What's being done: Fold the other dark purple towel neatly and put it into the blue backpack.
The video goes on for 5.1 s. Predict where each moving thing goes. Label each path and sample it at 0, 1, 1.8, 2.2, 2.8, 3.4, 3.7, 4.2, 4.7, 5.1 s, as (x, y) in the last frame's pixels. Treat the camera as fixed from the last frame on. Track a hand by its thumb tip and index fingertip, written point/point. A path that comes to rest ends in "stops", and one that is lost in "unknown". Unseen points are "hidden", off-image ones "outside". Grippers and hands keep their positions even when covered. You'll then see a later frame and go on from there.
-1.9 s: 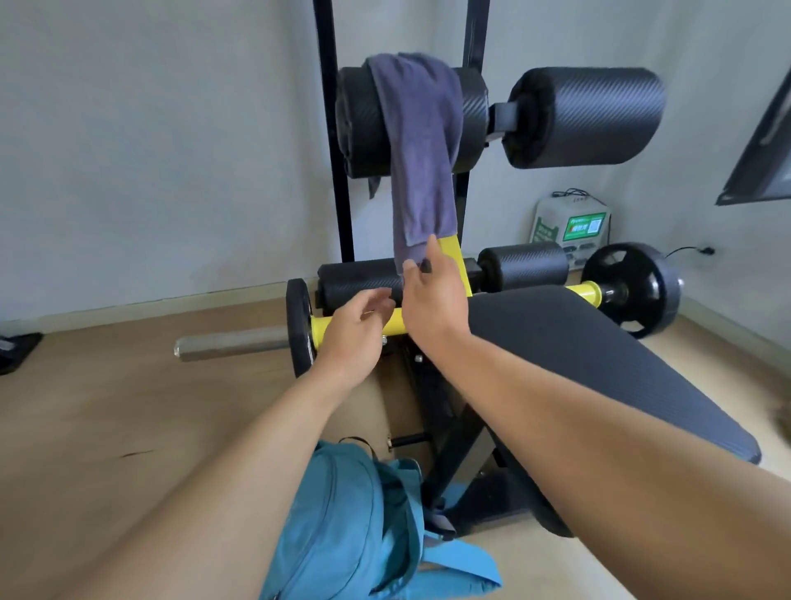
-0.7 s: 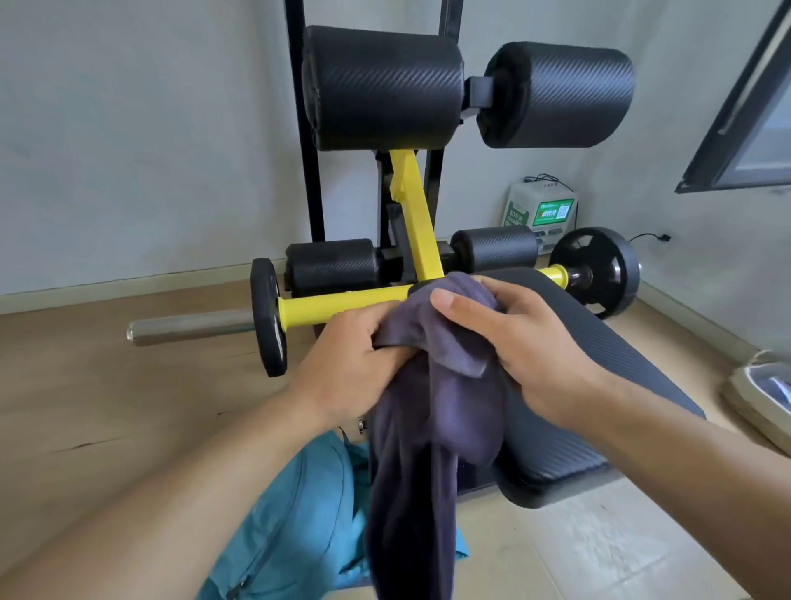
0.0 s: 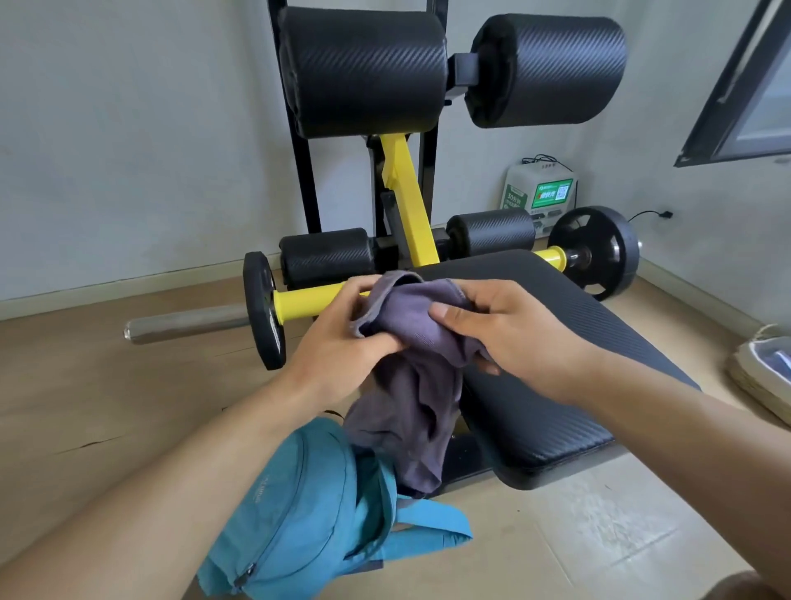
dark purple towel: (412, 369) (407, 425) (423, 444) (417, 425) (522, 407) (594, 392) (557, 385) (552, 371) (554, 380) (551, 385)
left hand: (408, 337)/(405, 287) (441, 345)/(415, 362) (445, 338)/(435, 350) (386, 286)/(370, 339) (325, 261)/(331, 300) (323, 265)/(326, 281) (386, 255)/(398, 271) (493, 289)/(448, 216) (539, 337)/(500, 288) (549, 360)/(506, 301)
right hand: (436, 308)/(419, 312) (415, 324)/(446, 332) (398, 356)/(417, 350) (407, 363)/(426, 347) (629, 369)/(579, 367) (720, 359)/(707, 347) (634, 308)/(660, 321) (556, 308)/(560, 267) (530, 317)/(536, 280) (526, 290)/(534, 266)

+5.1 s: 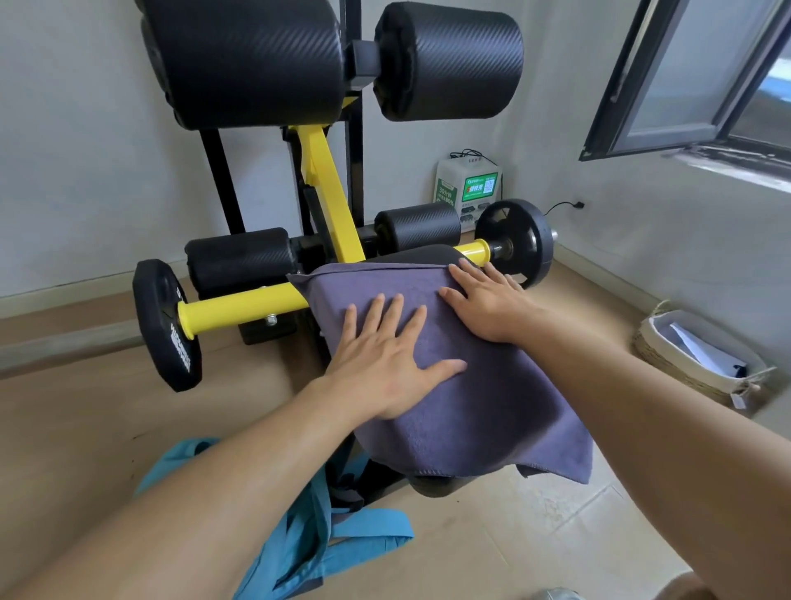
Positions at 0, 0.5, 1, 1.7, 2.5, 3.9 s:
dark purple towel: (463, 384) (438, 370) (459, 367) (470, 360) (431, 371) (424, 399)
left hand: (460, 358)/(421, 299) (406, 312)/(379, 280) (400, 299)/(369, 268) (354, 280)/(342, 292) (356, 248)/(344, 277) (347, 281)/(375, 303)
right hand: (442, 286)/(451, 262) (419, 265)/(433, 249) (519, 310)/(518, 337) (569, 297)/(569, 318) (433, 332)/(407, 315) (376, 287)/(393, 282)

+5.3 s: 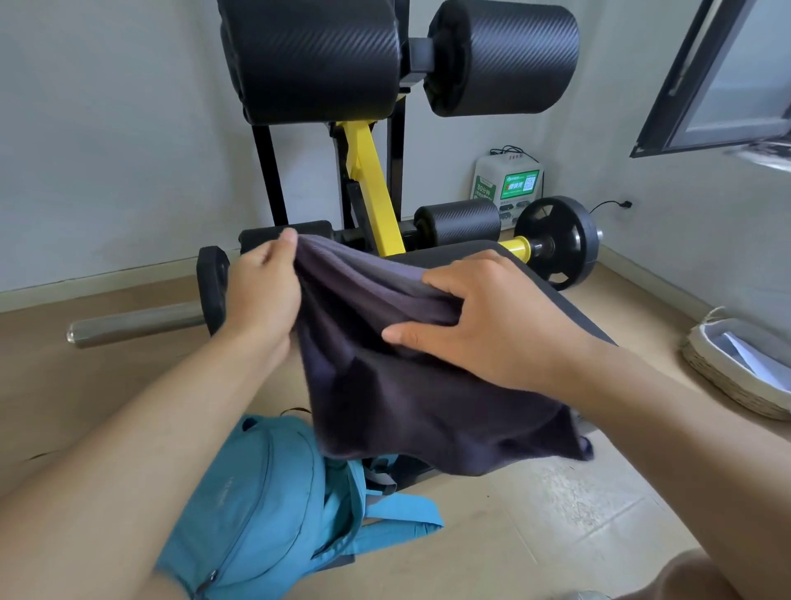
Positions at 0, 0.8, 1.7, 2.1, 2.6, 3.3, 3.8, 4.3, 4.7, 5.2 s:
dark purple towel: (408, 371) (339, 356) (355, 392) (386, 410) (379, 407) (388, 369) (386, 404) (446, 382) (477, 368) (470, 366)
left hand: (290, 224)/(311, 255) (213, 229)/(208, 268) (339, 248)/(341, 285) (395, 282)/(414, 301) (398, 284)/(402, 297) (342, 239)/(348, 286) (384, 257)/(368, 313) (386, 403)/(391, 391) (365, 310)/(367, 313) (385, 310)/(377, 284)
right hand: (384, 331)/(462, 320) (432, 311)/(467, 317) (402, 393)/(379, 347) (400, 310)/(411, 310) (396, 319)/(414, 309) (414, 269)/(422, 288) (371, 305)/(443, 312) (508, 257)/(505, 281) (575, 311)/(566, 332) (496, 300)/(493, 274)

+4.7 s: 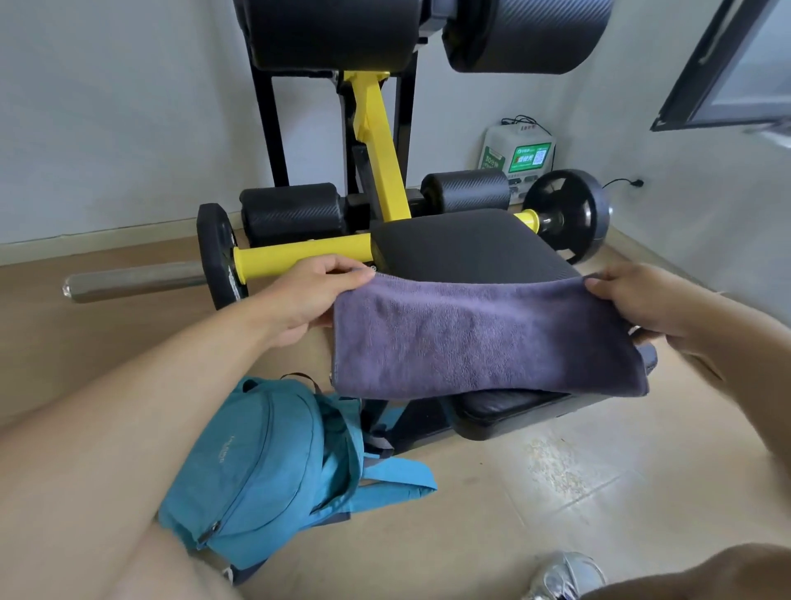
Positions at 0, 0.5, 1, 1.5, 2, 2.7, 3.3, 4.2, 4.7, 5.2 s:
dark purple towel: (484, 336) (480, 333) (466, 346) (461, 339) (460, 340) (469, 337) (467, 301) (440, 334) (438, 325) (406, 283)
left hand: (373, 272)/(374, 277) (395, 272)/(386, 246) (416, 258)/(426, 270) (398, 251)/(409, 252) (397, 249)/(412, 251) (393, 257)/(387, 245) (324, 246)/(339, 247) (411, 222)/(415, 206) (415, 228)/(403, 198) (361, 198)/(379, 177)
right hand: (588, 283)/(577, 304) (512, 266)/(510, 239) (421, 288)/(425, 276) (434, 263)/(441, 256) (424, 278)/(433, 266) (450, 301)/(457, 276) (564, 236)/(569, 247) (432, 251)/(426, 220) (450, 263)/(439, 168) (460, 257)/(469, 236)

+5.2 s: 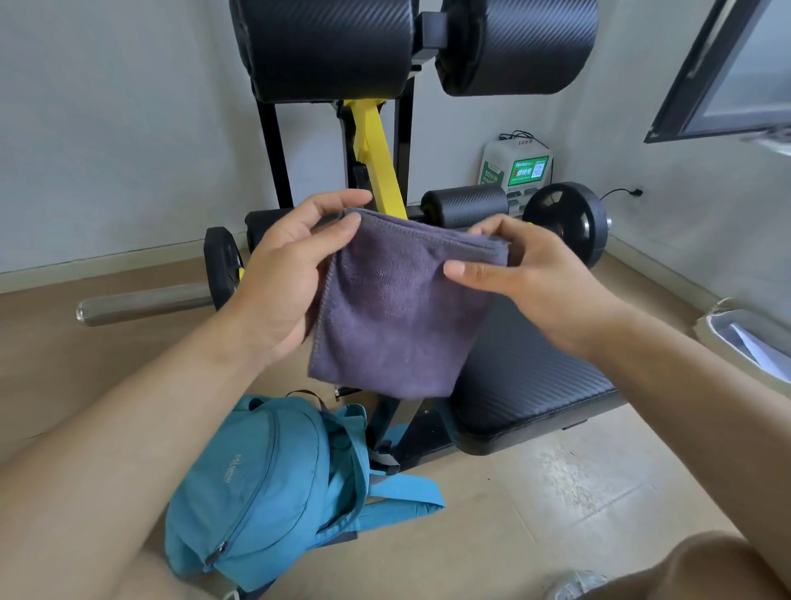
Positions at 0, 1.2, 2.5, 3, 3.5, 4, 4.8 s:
dark purple towel: (402, 303) (429, 299) (465, 297) (471, 301) (475, 310) (486, 334) (437, 346)
left hand: (356, 224)/(373, 204) (403, 270)/(406, 256) (425, 320)/(436, 302) (413, 299)/(441, 276) (396, 306)/(424, 300) (465, 349)/(455, 295) (478, 367)/(457, 309)
right hand: (452, 277)/(461, 256) (487, 234)/(476, 252) (499, 297)/(479, 266) (518, 294)/(501, 276) (545, 308)/(521, 313) (518, 286)/(495, 268) (442, 291)/(449, 228)

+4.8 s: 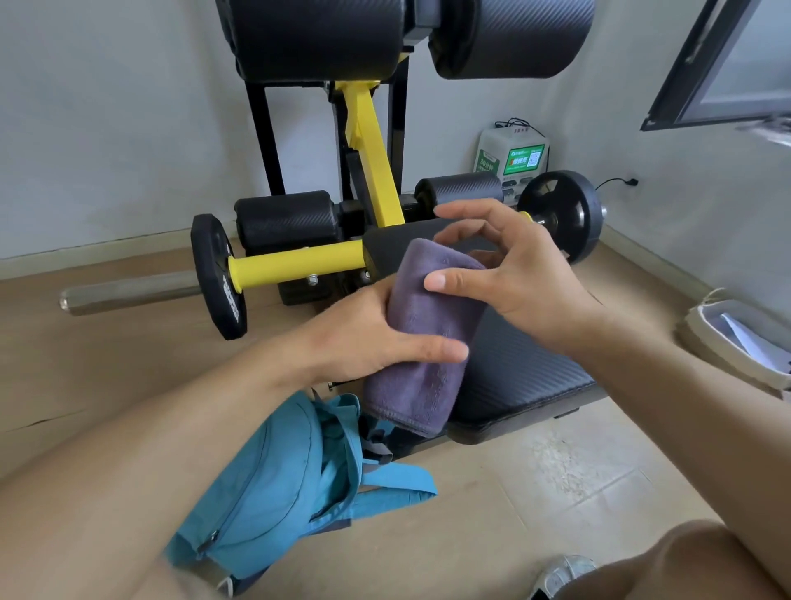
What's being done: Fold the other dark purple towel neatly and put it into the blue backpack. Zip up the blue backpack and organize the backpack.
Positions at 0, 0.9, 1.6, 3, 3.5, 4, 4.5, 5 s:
dark purple towel: (428, 334) (338, 340) (314, 402) (270, 434) (249, 440) hidden hidden hidden
blue backpack: (274, 480) (274, 480) (274, 480) (261, 455) (255, 446) (262, 452) (270, 460) (221, 449)
left hand: (468, 356)/(449, 297) (317, 270)/(314, 271) (273, 418)/(271, 381) (251, 405)/(221, 435) (146, 390)/(160, 392) (226, 412)/(226, 419) (238, 420)/(233, 425) (207, 386)/(219, 392)
right hand: (433, 278)/(441, 214) (341, 321)/(327, 285) (322, 394)/(334, 368) (270, 438)/(292, 407) (253, 445)/(277, 409) (287, 424)/(298, 422) (354, 458)/(356, 450) (181, 418)/(208, 393)

